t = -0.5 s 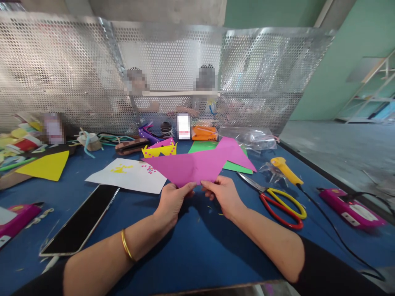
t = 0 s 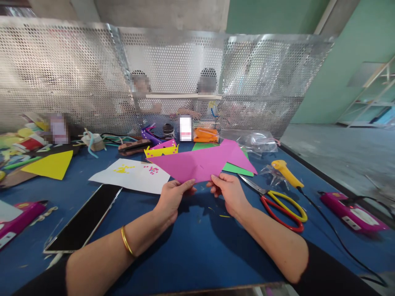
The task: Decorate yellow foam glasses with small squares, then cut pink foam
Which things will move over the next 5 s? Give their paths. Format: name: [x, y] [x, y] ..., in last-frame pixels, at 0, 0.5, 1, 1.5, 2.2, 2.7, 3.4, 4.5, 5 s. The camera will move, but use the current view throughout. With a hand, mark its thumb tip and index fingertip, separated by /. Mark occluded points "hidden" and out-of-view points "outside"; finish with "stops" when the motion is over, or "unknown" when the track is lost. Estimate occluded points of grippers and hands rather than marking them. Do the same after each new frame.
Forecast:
large pink foam sheet: [191, 164] [189, 167] [185, 164] [179, 155] [160, 146] [171, 152] [173, 156] stops
red and yellow handled scissors: [275, 202] [275, 202] [268, 199] [271, 200] [209, 183] [206, 198] [198, 197] stops
left hand: [197, 179]/[193, 187] [198, 180]/[196, 181] [195, 177]/[196, 177] [188, 169]/[189, 172] [170, 158]/[169, 158] [181, 165]/[180, 165] [183, 168]/[182, 170] [185, 168]/[185, 168] [185, 168]/[185, 167]
right hand: [208, 174]/[211, 183] [209, 174]/[209, 186] [280, 208]/[270, 193] [275, 208]/[267, 186] [204, 184]/[205, 178] [199, 205]/[198, 192] [196, 203]/[194, 195] [199, 202]/[197, 198] [199, 202]/[197, 196]

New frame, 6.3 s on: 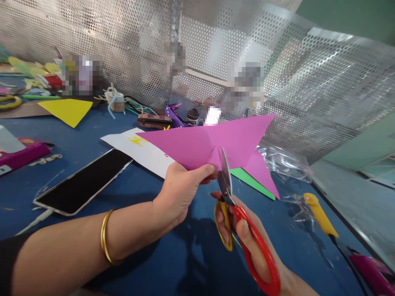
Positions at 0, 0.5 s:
right hand: [240, 217]/[214, 194] [230, 216]/[215, 197]

